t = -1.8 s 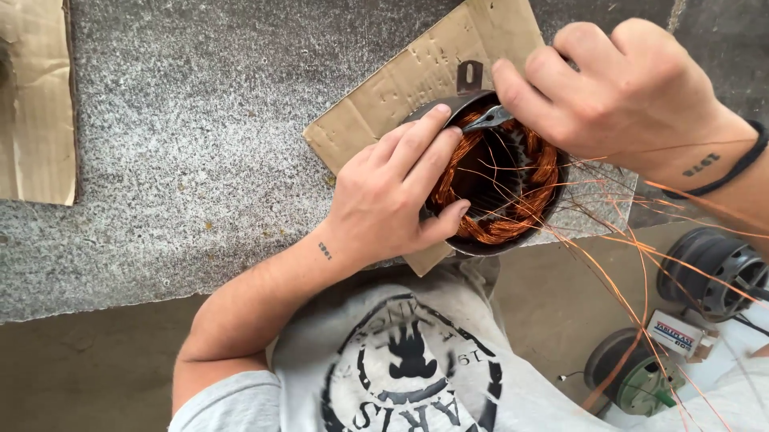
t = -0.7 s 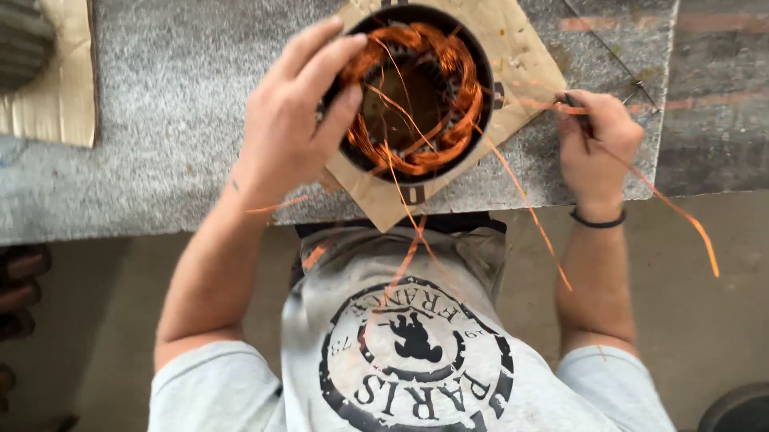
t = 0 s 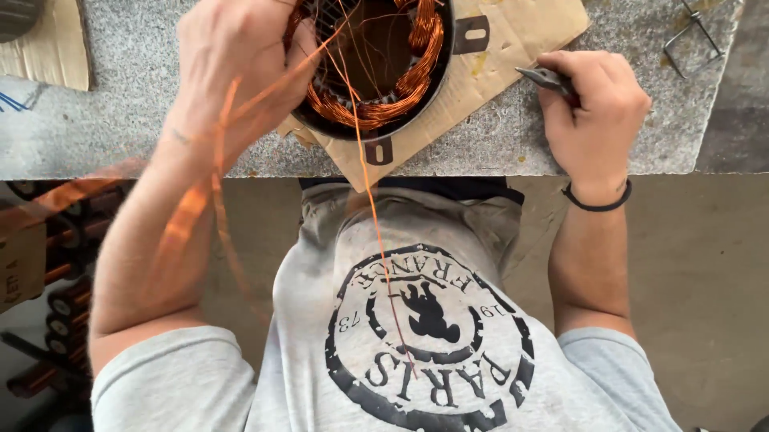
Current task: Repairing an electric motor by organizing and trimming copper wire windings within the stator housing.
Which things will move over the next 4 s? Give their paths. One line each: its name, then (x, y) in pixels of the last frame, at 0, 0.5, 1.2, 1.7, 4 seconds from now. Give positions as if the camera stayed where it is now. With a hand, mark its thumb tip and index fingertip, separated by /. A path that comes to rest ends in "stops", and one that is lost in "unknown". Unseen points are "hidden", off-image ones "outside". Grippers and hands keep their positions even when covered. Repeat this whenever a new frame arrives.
small dark stator housing with copper windings: (367, 58) (365, 63) (374, 62) (363, 40) (351, 50)
red-handled needle-nose pliers: (556, 82) (547, 85) (549, 82) (551, 83) (569, 55)
left hand: (297, 25)/(278, 28) (289, 33)/outside (296, 31)/(287, 5) (274, 44)/(269, 1) (311, 133)/outside
right hand: (548, 74)/(544, 62) (546, 76)/(538, 61) (543, 78)/(541, 59) (544, 89)/(545, 56) (436, 104)/outside

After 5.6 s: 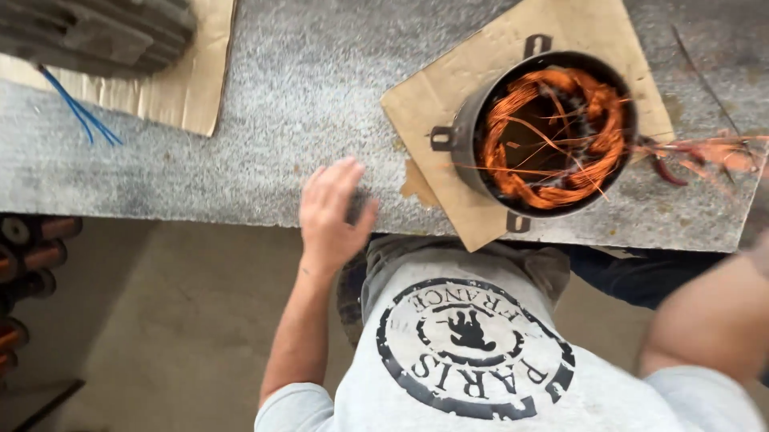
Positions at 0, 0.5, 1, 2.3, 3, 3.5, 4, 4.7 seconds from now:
left hand: (377, 196)/(366, 163) (419, 213)/(388, 163) (412, 208)/(383, 160) (252, 190)/(263, 189) (252, 195)/(261, 195) (253, 197)/(264, 198) (292, 204)/(297, 206) (397, 229)/(415, 204)

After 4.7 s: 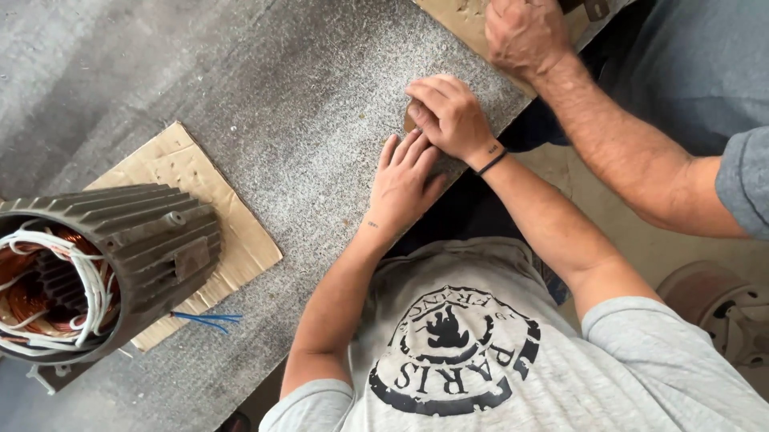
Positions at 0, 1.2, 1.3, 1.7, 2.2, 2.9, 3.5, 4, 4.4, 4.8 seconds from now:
left hand: (445, 179)/(438, 153) (406, 168)/(385, 130) (405, 167)/(383, 129) (407, 165)/(396, 135) (409, 165)/(403, 140) (411, 166)/(405, 142) (412, 167)/(407, 144) (412, 168)/(407, 145) (415, 167)/(410, 146) (414, 166)/(414, 148)
right hand: (411, 107)/(407, 92) (393, 147)/(386, 108) (388, 155)/(380, 107) (386, 148)/(376, 104) (390, 143)/(377, 105) (392, 146)/(376, 105) (401, 143)/(375, 106) (402, 143)/(374, 106) (394, 147)/(376, 106) (391, 148)/(378, 101)

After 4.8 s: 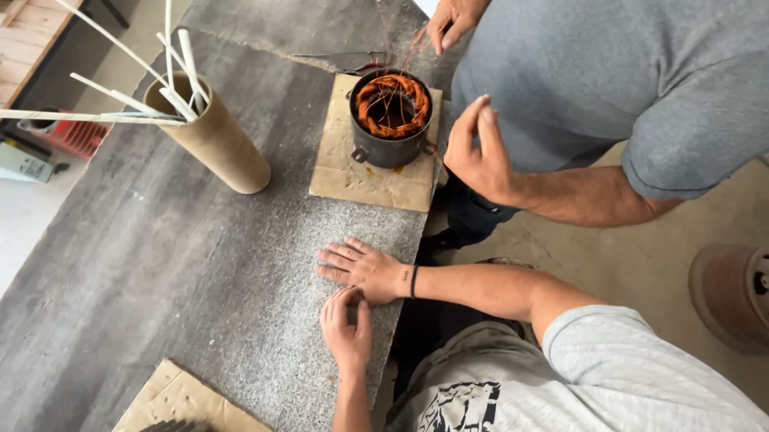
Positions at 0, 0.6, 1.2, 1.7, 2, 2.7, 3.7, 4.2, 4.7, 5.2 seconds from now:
left hand: (363, 302)/(357, 289) (363, 303)/(357, 290) (362, 302)/(357, 290) (363, 303)/(356, 291) (365, 305)/(357, 291) (363, 307)/(356, 292) (362, 305)/(356, 294) (350, 322)/(352, 307) (335, 324)/(339, 306) (301, 273)/(291, 252)
right hand: (342, 297)/(317, 269) (343, 292)/(316, 268) (343, 290)/(316, 268) (342, 289)/(316, 267) (340, 291)/(314, 267) (340, 289)/(312, 269) (334, 292)/(310, 271) (329, 303)/(305, 270) (318, 307)/(301, 269) (326, 307)/(314, 273)

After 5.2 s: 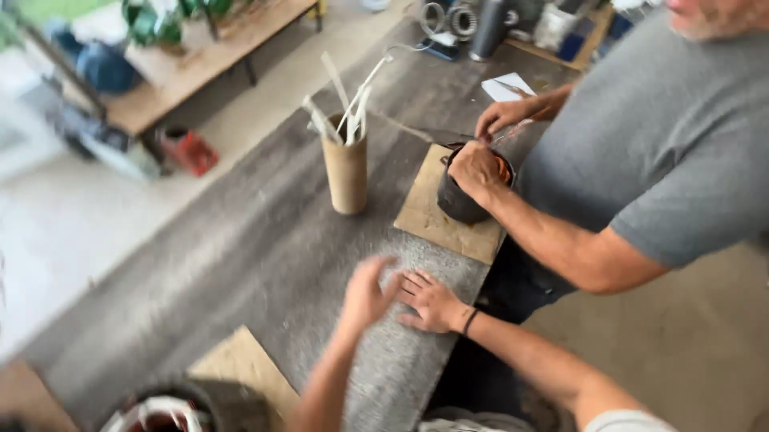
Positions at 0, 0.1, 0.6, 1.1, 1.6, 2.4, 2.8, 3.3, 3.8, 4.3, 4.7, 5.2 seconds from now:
left hand: (397, 278)/(394, 259) (410, 236)/(399, 210) (500, 118)/(516, 65) (314, 294)/(327, 261) (295, 327)/(298, 316) (295, 332)/(300, 313) (296, 334)/(299, 315) (296, 334)/(303, 314) (294, 337)/(299, 320) stops
right hand: (396, 324)/(390, 292) (401, 326)/(390, 293) (388, 319)/(382, 287) (386, 319)/(380, 286) (382, 318)/(380, 282) stops

